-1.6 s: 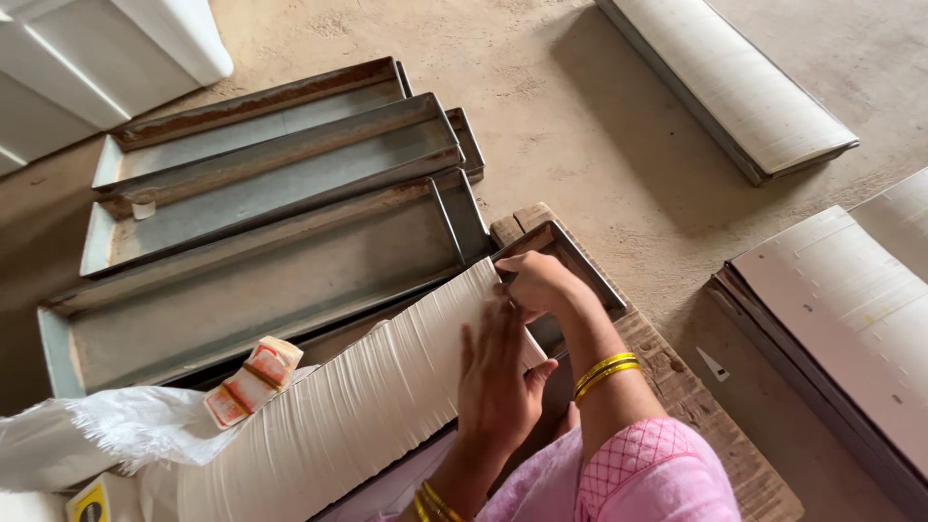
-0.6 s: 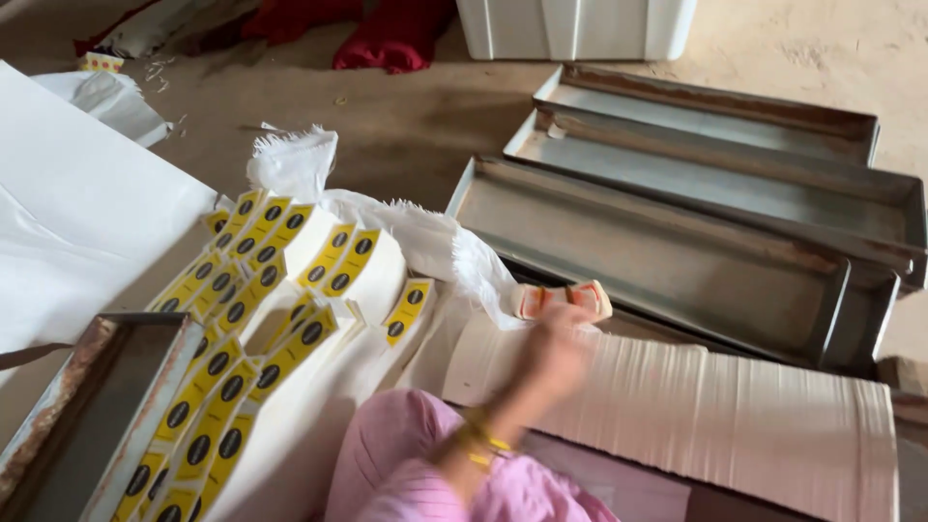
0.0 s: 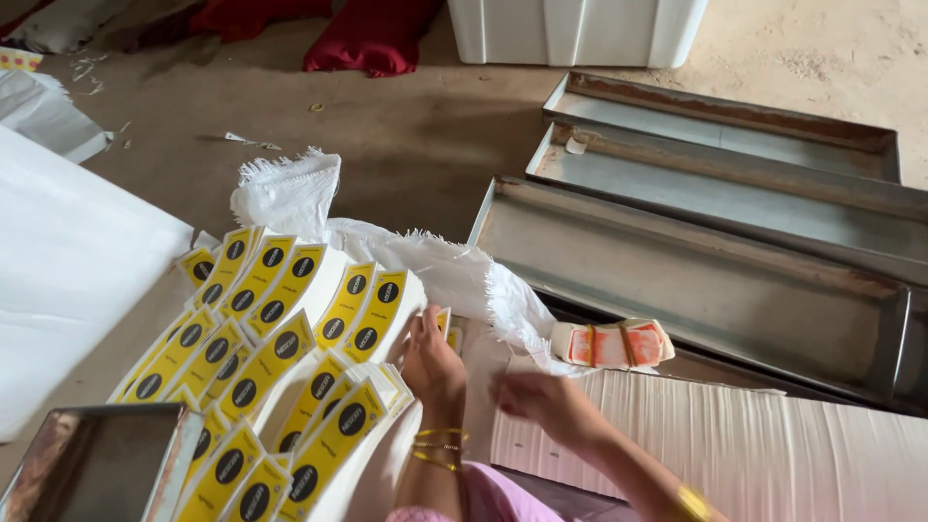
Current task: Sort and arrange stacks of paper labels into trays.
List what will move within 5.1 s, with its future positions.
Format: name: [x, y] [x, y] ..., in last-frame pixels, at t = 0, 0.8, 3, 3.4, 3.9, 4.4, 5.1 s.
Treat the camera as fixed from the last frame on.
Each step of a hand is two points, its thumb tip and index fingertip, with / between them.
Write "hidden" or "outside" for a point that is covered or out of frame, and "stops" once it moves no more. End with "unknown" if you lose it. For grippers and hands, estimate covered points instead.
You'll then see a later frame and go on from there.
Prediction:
small stack of yellow paper labels: [442, 328] [405, 354] outside outside outside outside outside
left hand: [436, 332]/[436, 310] [334, 334]/[316, 317] outside outside outside outside outside/[408, 512]
right hand: [508, 388]/[491, 383] [398, 361]/[406, 350] outside outside outside outside outside

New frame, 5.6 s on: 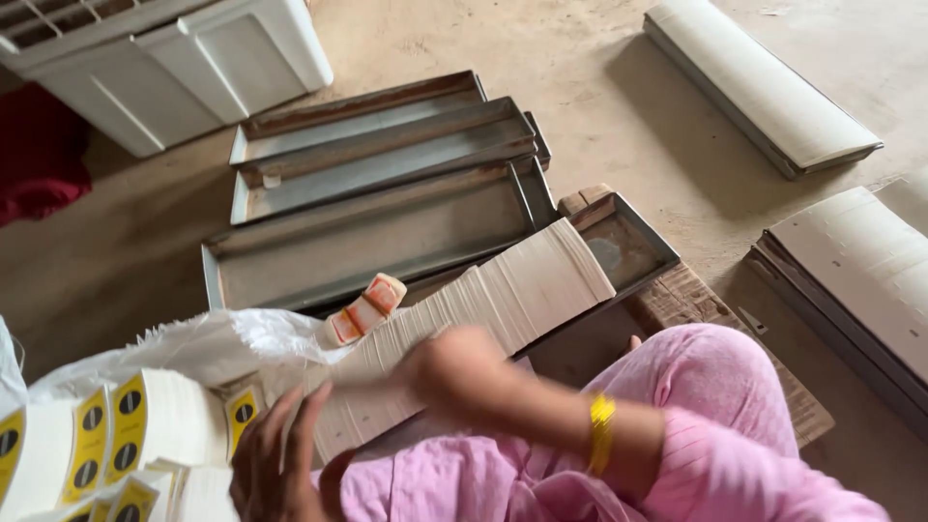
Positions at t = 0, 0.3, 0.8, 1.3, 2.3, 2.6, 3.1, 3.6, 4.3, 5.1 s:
small stack of yellow paper labels: [370, 389] [594, 228] [595, 244] [603, 241] hidden hidden hidden hidden hidden hidden
left hand: [352, 450]/[316, 404] [437, 374]/[413, 325] [570, 300]/[554, 268] [631, 279]/[604, 231] [606, 243]/[574, 213] [603, 249]/[572, 219] [625, 295]/[601, 232] [614, 303]/[619, 250] [245, 413]/[238, 411] [245, 394]/[229, 393]
right hand: [428, 393]/[405, 387] [601, 229]/[616, 217] [585, 237]/[600, 231] [601, 229]/[583, 222] [587, 238]/[582, 224] [589, 240]/[580, 222] [594, 239]/[581, 224] [581, 246]/[581, 232] unknown

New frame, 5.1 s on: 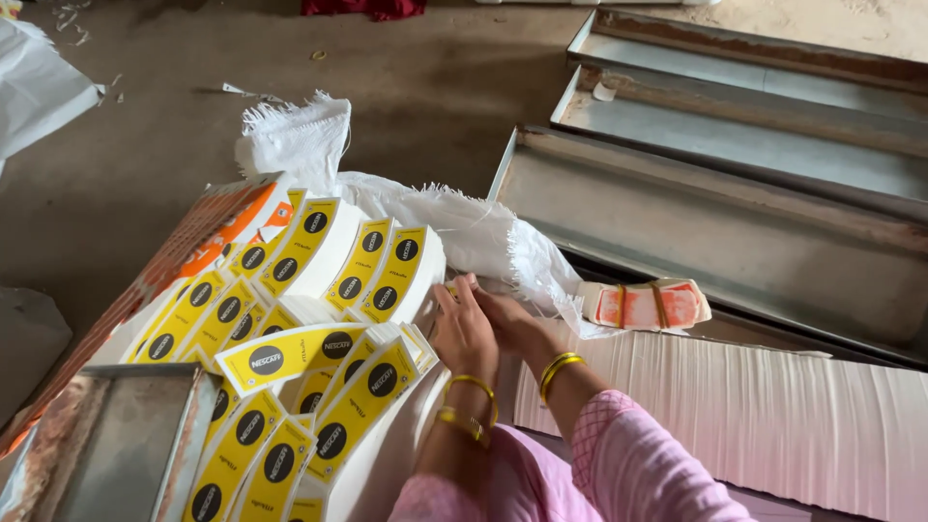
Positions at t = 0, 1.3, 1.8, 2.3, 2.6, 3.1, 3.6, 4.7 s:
small stack of yellow paper labels: [452, 293] [520, 395] outside outside outside outside outside outside
left hand: [478, 297]/[466, 286] [455, 451]/[447, 419] outside/[408, 502] outside outside outside outside outside/[443, 493]
right hand: [471, 284]/[453, 300] [537, 395]/[530, 349] outside outside outside outside outside outside

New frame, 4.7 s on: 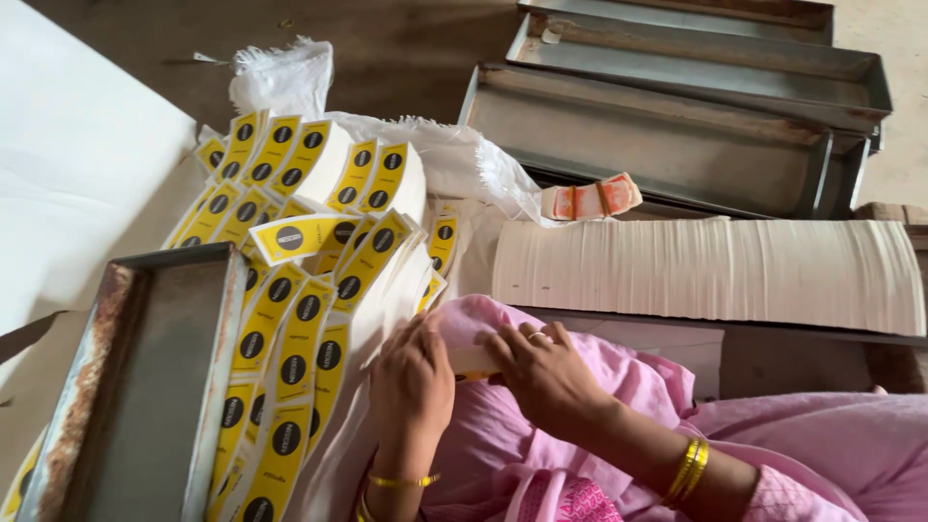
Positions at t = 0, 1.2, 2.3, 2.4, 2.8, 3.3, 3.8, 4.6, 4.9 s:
small stack of yellow paper labels: [474, 361] [444, 368] [534, 281] [694, 205] [915, 267] outside outside hidden hidden
left hand: [434, 328]/[435, 316] [394, 404]/[411, 355] unknown
right hand: [496, 380]/[483, 335] [477, 381]/[465, 346] [586, 304]/[591, 302] [727, 244]/[731, 248] outside [926, 232]/outside outside outside outside

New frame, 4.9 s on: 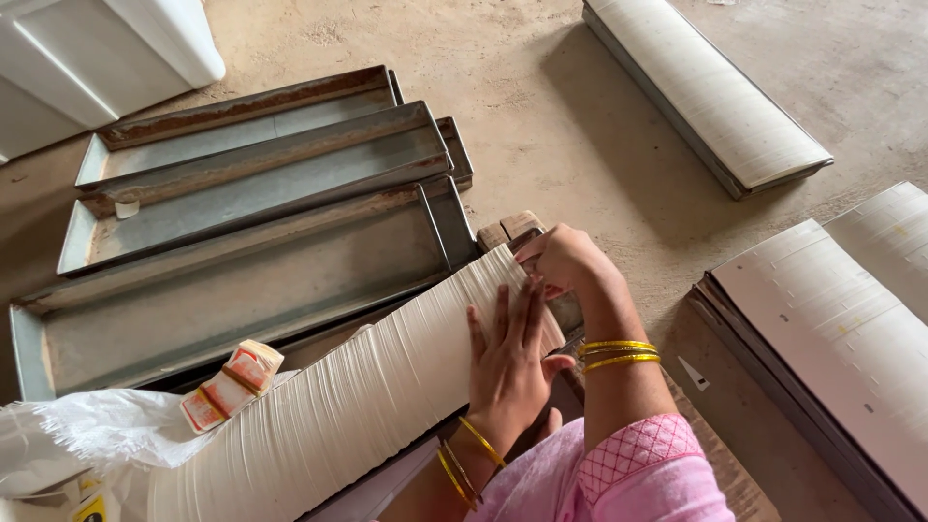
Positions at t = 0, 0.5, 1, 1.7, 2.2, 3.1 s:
left hand: [576, 357]/[539, 284] [558, 361]/[514, 295] [548, 365]/[520, 304] [533, 379]/[525, 320] [543, 374]/[520, 309] outside/[93, 520]
right hand: [535, 270]/[513, 258] [520, 276]/[514, 256] [518, 297]/[509, 265] [523, 302]/[507, 269] [533, 300]/[509, 270] [517, 243]/[516, 224]

